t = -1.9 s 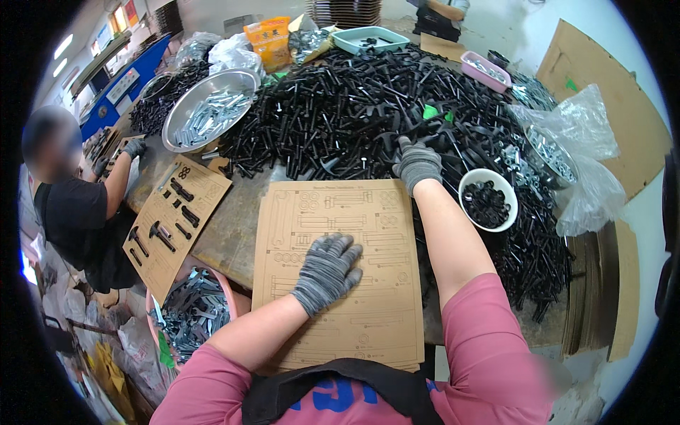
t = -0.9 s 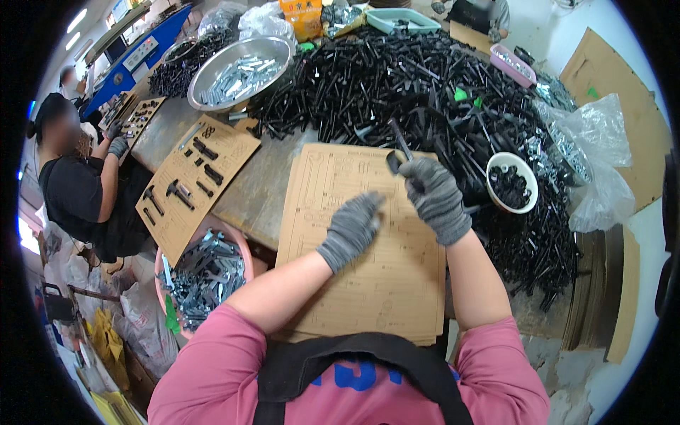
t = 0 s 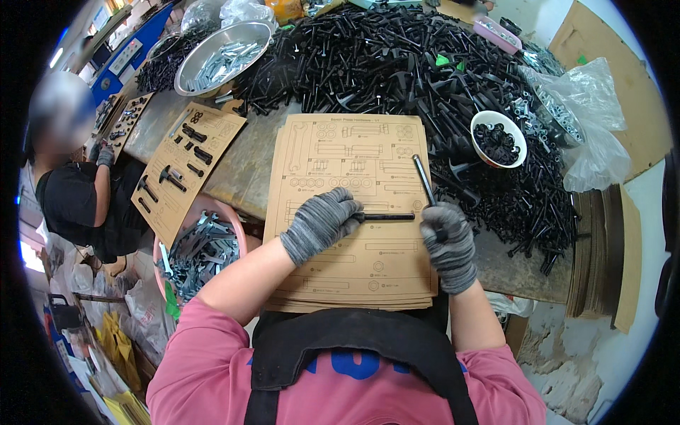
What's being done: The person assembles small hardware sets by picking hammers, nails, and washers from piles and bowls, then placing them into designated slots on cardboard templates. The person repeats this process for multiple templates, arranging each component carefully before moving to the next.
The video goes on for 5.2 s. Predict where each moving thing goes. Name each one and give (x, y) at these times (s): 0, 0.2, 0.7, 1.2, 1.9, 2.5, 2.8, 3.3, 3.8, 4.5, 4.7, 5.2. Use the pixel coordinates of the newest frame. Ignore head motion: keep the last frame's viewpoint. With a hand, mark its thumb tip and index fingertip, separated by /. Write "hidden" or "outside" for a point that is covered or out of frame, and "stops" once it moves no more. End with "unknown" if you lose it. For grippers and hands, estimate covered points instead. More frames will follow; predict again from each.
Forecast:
black T-head bolt: (427, 191) (379, 205) (318, 256) (313, 260) (322, 258) stops
silver metal sleeve: hidden hidden hidden hidden hidden hidden hidden (446, 168) (372, 205) stops
left hand: (356, 221)/(360, 207) (369, 221)/(371, 206) (317, 266)/(329, 250) (285, 267)/(290, 251) (307, 200)/(309, 188) (307, 200)/(308, 192) (313, 198)/(312, 191) (315, 197)/(313, 189) (318, 196)/(315, 188) (309, 197)/(308, 189) stops
right hand: (423, 227)/(427, 216) (383, 245)/(379, 237) (365, 255)/(364, 234) (356, 263)/(358, 251) (497, 224)/(499, 216) (542, 153)/(549, 141) (545, 142)/(561, 142) (462, 175)/(458, 161) (384, 205)/(383, 199) (537, 242)/(547, 241) (522, 231)/(542, 236) (527, 234)/(543, 232)

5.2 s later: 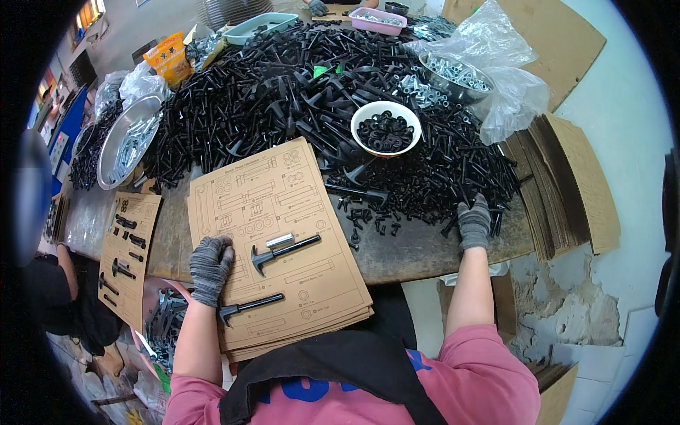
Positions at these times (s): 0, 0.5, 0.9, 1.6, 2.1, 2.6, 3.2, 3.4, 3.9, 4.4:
pair of long black bolts: hidden (336, 213) (281, 202) (282, 197) (284, 195) (288, 196) (289, 195) (293, 195) (284, 197) (278, 204)
thin black bolt: hidden hidden (318, 194) (308, 210) stops
left hand: (229, 249)/(227, 243) (306, 237)/(300, 194) (283, 204)/(282, 196) (284, 204)/(285, 190) (286, 206)/(288, 189) (287, 210)/(284, 195) (292, 203)/(292, 188) (290, 200)/(293, 189) (286, 210)/(284, 197) (254, 215)/(248, 195)
right hand: (460, 204)/(478, 194) (353, 222)/(351, 198) (320, 205)/(328, 192) (319, 210)/(323, 205) (354, 211)/(354, 199) (367, 217)/(366, 205) (365, 222)/(364, 208) (362, 223)/(360, 210) (359, 218)/(357, 204) (262, 328)/(265, 318)

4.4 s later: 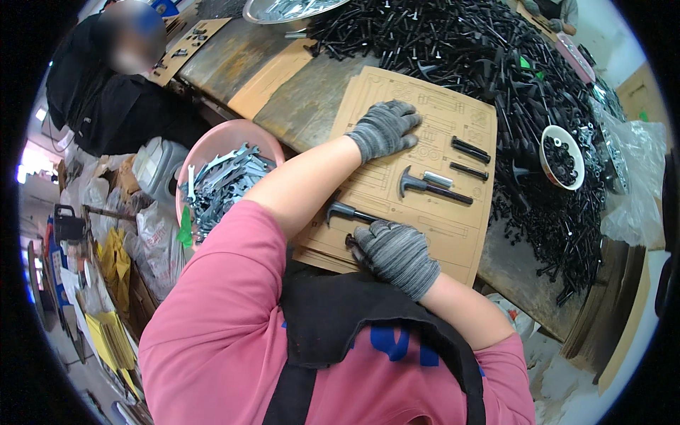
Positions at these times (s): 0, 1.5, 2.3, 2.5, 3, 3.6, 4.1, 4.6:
left hand: (414, 138)/(417, 117) (512, 233)/(508, 226) (525, 235)/(518, 225) (480, 180)/(480, 177) (415, 137)/(422, 132) (393, 132)/(398, 116) (419, 144)/(419, 132) (422, 143)/(420, 134)
right hand: (359, 247)/(369, 239) (513, 236)/(519, 226) (523, 244)/(523, 232) (525, 242)/(528, 232) (484, 188)/(484, 179) (430, 139)/(425, 132) (438, 137)/(441, 134) (442, 136)/(439, 130)

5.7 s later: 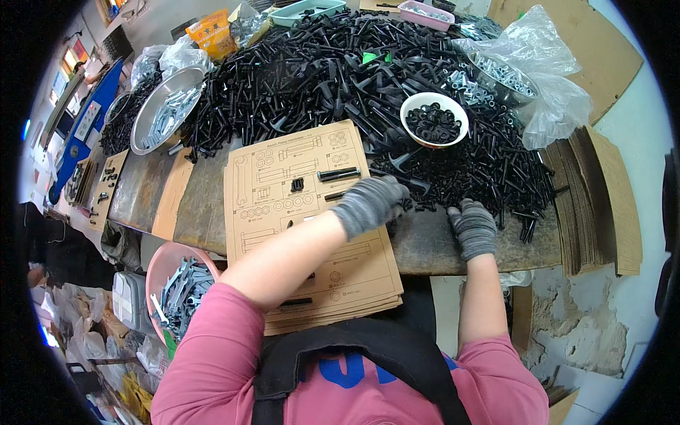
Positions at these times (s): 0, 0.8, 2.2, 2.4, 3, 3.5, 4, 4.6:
left hand: (397, 209)/(402, 194) (398, 215)/(402, 209) (258, 203)/(259, 188) (261, 205)/(260, 183) (266, 200)/(267, 190) (265, 199)/(262, 180) (266, 202)/(271, 185) (269, 206)/(267, 188)
right hand: (454, 210)/(464, 204) (424, 222)/(426, 212) (332, 202)/(331, 196) (301, 199)/(300, 193) (284, 187)/(280, 185) (286, 184)/(283, 182) (287, 185)/(288, 180) (284, 189)/(283, 184)

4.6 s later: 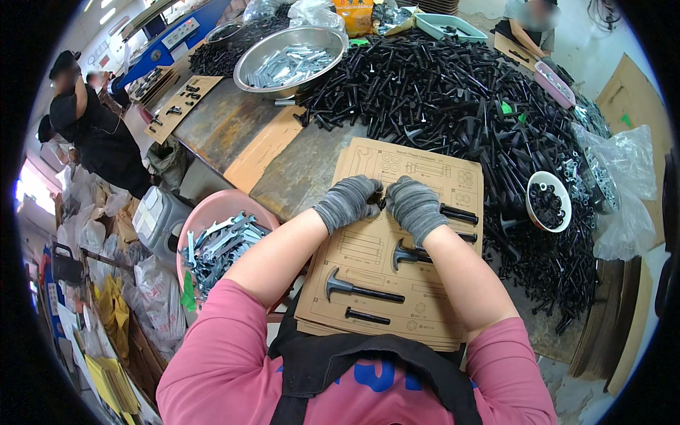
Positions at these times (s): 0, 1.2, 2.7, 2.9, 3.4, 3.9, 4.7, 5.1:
pair of medium black bolts: hidden hidden (333, 143) (335, 145) (366, 135) (399, 133) (390, 178) (391, 179)
pair of medium black bolts: hidden hidden hidden hidden (372, 148) (437, 142) (424, 181) (416, 180)
left hand: (375, 209)/(379, 190) (382, 207)/(381, 191) (332, 154)/(319, 146) (328, 153)/(323, 153) (364, 135)/(365, 126) (393, 146)/(392, 137) (380, 183)/(387, 171) (379, 182)/(386, 172)
right hand: (397, 200)/(396, 194) (398, 188)/(400, 185) (427, 173)/(429, 172) (426, 172)/(429, 171) (366, 151)/(357, 145) (418, 147)/(411, 146) (424, 167)/(430, 162) (420, 184)/(420, 177)

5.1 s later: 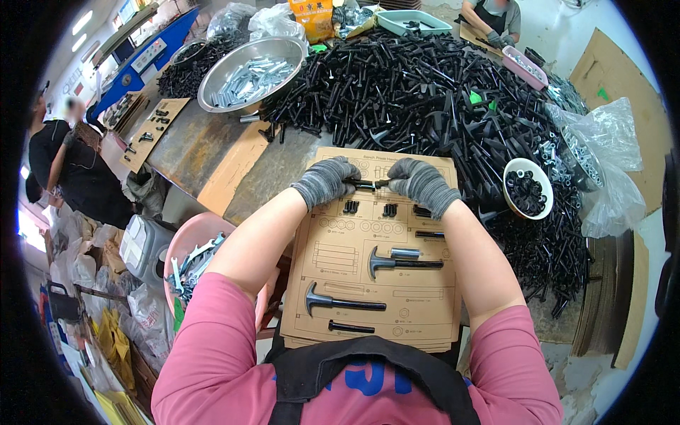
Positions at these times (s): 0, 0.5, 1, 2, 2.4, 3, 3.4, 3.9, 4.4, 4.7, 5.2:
pair of medium black bolts: (386, 184) (398, 191) stops
flat silver wrench: hidden hidden hidden hidden (219, 257) (336, 206) (371, 254) (381, 181) (320, 175) (326, 175) (327, 178)
left hand: (349, 190)/(355, 178) (351, 194)/(359, 183) (307, 176)/(312, 160) (260, 290)/(243, 276) (230, 268)/(227, 262) (334, 225)/(334, 210) (350, 244)/(354, 238) (387, 182)/(386, 176) (328, 177)/(320, 165) (326, 185)/(317, 181) (328, 189)/(319, 179)
right hand: (390, 187)/(390, 180) (402, 194)/(402, 183) (423, 185)/(423, 171) (429, 235)/(423, 223) (384, 248)/(376, 239) (343, 205)/(337, 203) (368, 263)/(372, 252) (422, 212)/(422, 198) (515, 181)/(510, 172) (517, 184)/(511, 175) (517, 179)/(516, 174)

